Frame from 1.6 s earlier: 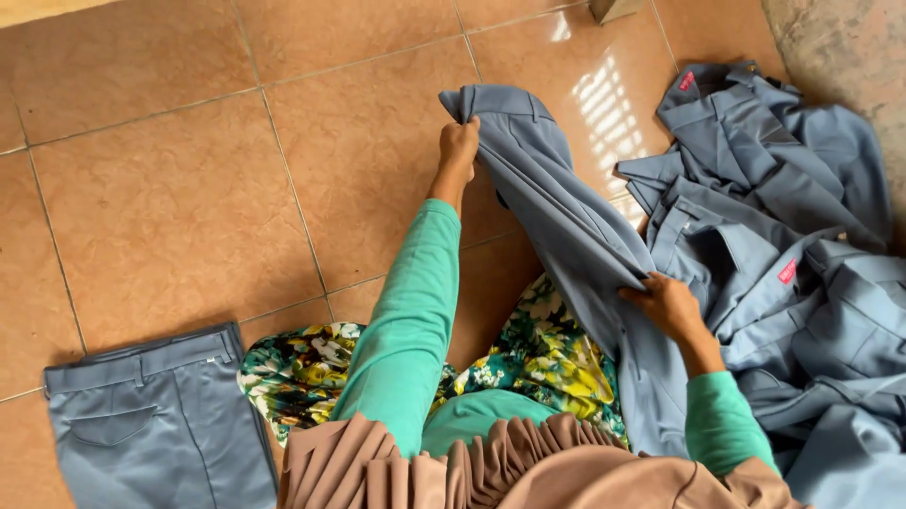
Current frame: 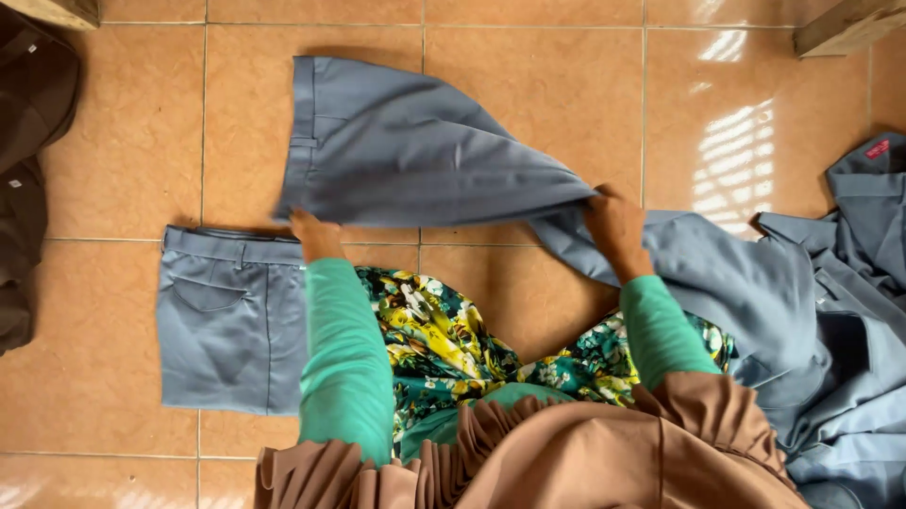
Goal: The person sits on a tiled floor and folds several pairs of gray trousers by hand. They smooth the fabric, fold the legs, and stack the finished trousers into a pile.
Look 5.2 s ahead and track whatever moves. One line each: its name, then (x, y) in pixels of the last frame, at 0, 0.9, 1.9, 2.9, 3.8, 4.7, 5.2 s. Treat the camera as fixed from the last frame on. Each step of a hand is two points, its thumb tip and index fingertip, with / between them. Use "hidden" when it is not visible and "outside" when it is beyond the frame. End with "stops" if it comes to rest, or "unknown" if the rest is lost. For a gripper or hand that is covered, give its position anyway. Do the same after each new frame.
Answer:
gray trousers: (467, 173) (473, 188) (481, 163) (462, 208) (446, 209) (440, 204) (445, 194)
left hand: (342, 213)/(314, 197) (412, 171)/(420, 180) (279, 130)/(276, 151) (451, 193)/(446, 164) (444, 165)/(453, 147) (439, 136)/(431, 130) (439, 136)/(432, 133)
right hand: (593, 202)/(592, 198) (587, 224)/(585, 229) (654, 234)/(646, 225) (590, 213)/(587, 178) (606, 219)/(619, 209) (609, 205)/(621, 206) (609, 231)/(640, 210)

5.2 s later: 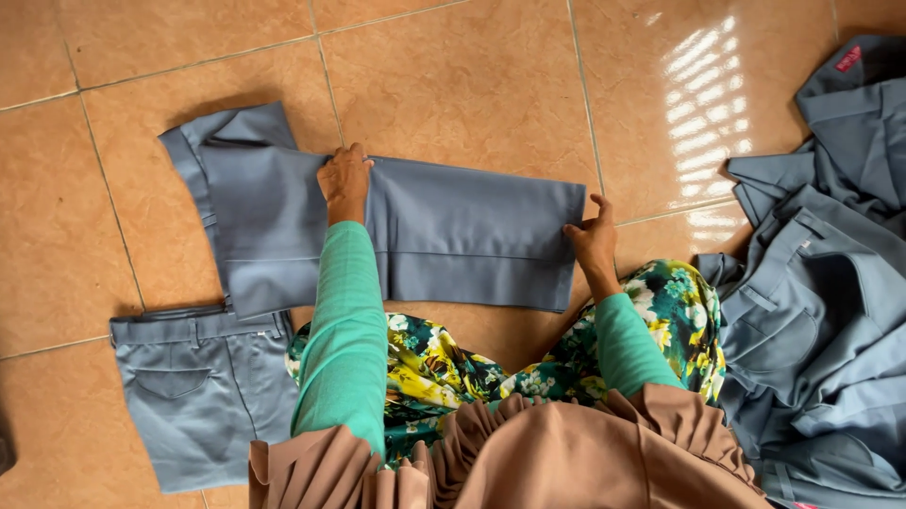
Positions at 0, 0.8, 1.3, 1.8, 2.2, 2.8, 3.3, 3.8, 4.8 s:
gray trousers: (389, 226) (384, 222) (477, 230) (410, 224) (418, 198) (455, 214) (461, 235) (458, 222) (488, 225)
left hand: (370, 162)/(361, 160) (400, 242)/(394, 229) (562, 247)/(560, 221) (491, 207)/(512, 202) (442, 230)/(421, 217) (472, 273)/(469, 245) (564, 311)/(544, 300) (438, 285)/(436, 279) (454, 289)/(426, 284)
right hand: (567, 228)/(595, 198) (551, 232)/(580, 215) (737, 219)/(865, 168) (526, 198)/(551, 155) (591, 218)/(614, 198) (625, 244)/(631, 217) (474, 287)/(478, 232) (507, 311)/(500, 274) (533, 312)/(539, 252)

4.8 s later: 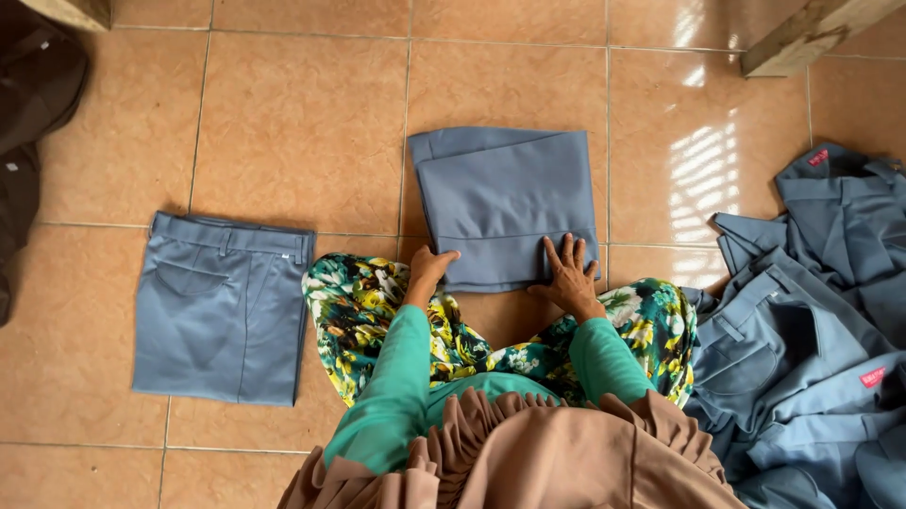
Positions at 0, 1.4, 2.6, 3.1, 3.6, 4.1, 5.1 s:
gray trousers: (505, 208) (514, 170) (506, 189) (511, 182) (481, 210) (306, 222) (205, 330)
left hand: (463, 258)/(436, 254) (462, 211)/(451, 216) (496, 261)/(476, 269) (518, 241)/(499, 254) (469, 259)/(460, 258) (286, 265)/(283, 255) (225, 410)/(210, 417)
right hand: (528, 291)/(545, 239) (551, 253)/(557, 245) (582, 164)/(589, 170) (572, 186)/(588, 183) (552, 206)/(551, 210) (394, 134)/(398, 118) (291, 266)/(294, 246)

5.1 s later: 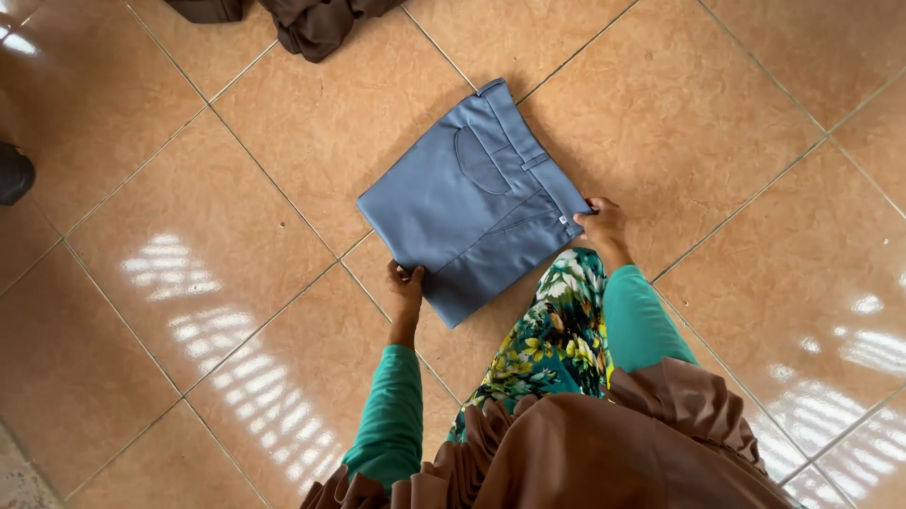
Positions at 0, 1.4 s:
left hand: (419, 267)/(400, 259) (527, 222)/(512, 192)
right hand: (572, 215)/(585, 200) (554, 218)/(571, 184)

